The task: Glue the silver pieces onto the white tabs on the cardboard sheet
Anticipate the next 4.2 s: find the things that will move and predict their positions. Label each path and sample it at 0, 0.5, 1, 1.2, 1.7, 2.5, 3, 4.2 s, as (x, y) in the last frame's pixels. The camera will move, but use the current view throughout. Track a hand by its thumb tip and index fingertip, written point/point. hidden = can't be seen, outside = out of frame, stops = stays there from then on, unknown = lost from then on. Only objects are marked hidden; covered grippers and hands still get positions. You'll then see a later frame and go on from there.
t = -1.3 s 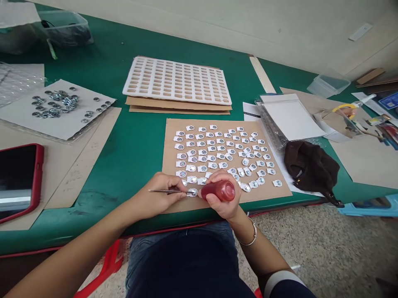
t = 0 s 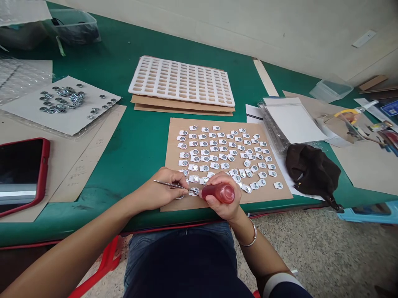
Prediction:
red glue squeeze bottle: (219, 193) (248, 179) (265, 170) (270, 169) (248, 156) (224, 157) (270, 157) hidden
metal tweezers: (172, 185) (138, 195) (162, 238) (174, 234) (179, 219) (184, 211) (130, 172) hidden
left hand: (177, 195)/(176, 196) (160, 191)/(158, 192) (171, 232)/(173, 234) (178, 228)/(184, 231) (177, 202)/(183, 198) (174, 196)/(182, 201) (145, 164)/(147, 168) (177, 165)/(167, 162)
right hand: (195, 201)/(201, 186) (246, 179)/(235, 173) (271, 167)/(256, 161) (277, 166)/(259, 160) (238, 153)/(234, 149) (206, 157)/(211, 153) (264, 151)/(254, 148) unknown

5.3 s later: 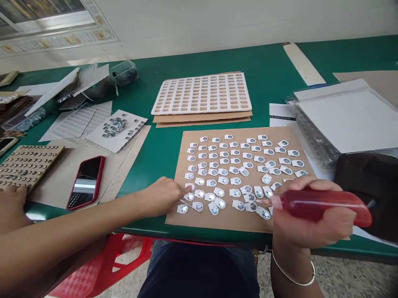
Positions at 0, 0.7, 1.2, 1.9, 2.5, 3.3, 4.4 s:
red glue squeeze bottle: hidden (322, 208) (317, 206) (211, 224) (203, 227) (204, 226) (199, 230)
metal tweezers: (187, 203) (185, 215) (189, 215) (189, 217) stops
left hand: (162, 199)/(177, 194) (165, 210)/(179, 202) (165, 209)/(178, 205) (167, 211)/(179, 202) (171, 210)/(181, 201) (173, 214)/(180, 202) (171, 210)/(180, 202)

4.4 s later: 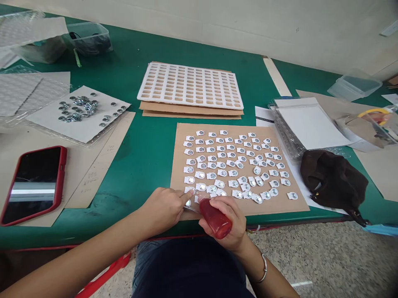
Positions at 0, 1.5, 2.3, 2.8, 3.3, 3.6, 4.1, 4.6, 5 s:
red glue squeeze bottle: (215, 218) (271, 207) (270, 205) (272, 209) (250, 202) (228, 208) (215, 214) stops
metal tweezers: (191, 210) (167, 209) (153, 178) (147, 183) stops
left hand: (174, 205)/(181, 196) (168, 214)/(166, 199) (146, 189)/(145, 168) (169, 213)/(175, 201) (173, 208)/(175, 202) stops
right hand: (191, 223)/(201, 205) (261, 212)/(259, 196) (263, 208)/(257, 194) (262, 212)/(257, 197) (238, 207)/(234, 192) (208, 211)/(212, 197) (191, 220)/(197, 206) (188, 220)/(195, 206) (187, 220)/(195, 207)

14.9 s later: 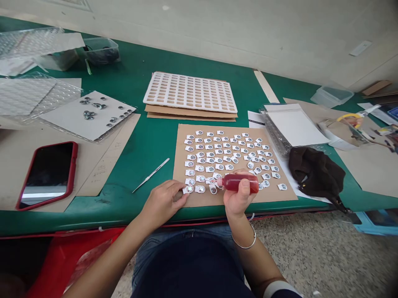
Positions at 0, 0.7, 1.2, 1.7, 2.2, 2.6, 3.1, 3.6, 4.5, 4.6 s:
red glue squeeze bottle: (239, 183) (241, 183) (240, 183) (242, 182) (241, 183) (240, 183) (243, 183) (290, 174) hidden hidden
white tab with silver piece: (188, 189) (189, 189) (189, 188) (189, 188) (186, 187) (179, 193) (179, 197) (176, 155) (172, 146) (172, 146)
left hand: (175, 195)/(176, 191) (175, 195)/(175, 190) (175, 195)/(175, 190) (174, 195)/(174, 188) (172, 195)/(170, 194) (168, 200)/(163, 196) (169, 198)/(168, 200) (168, 160)/(166, 157) (165, 147)/(163, 147) (165, 147)/(163, 147)
right hand: (232, 182)/(227, 177) (235, 182)/(230, 176) (236, 182)/(230, 176) (237, 182)/(230, 176) (235, 182)/(230, 176) (235, 182)/(230, 177) (239, 181)/(232, 176) (291, 176)/(275, 169) unknown

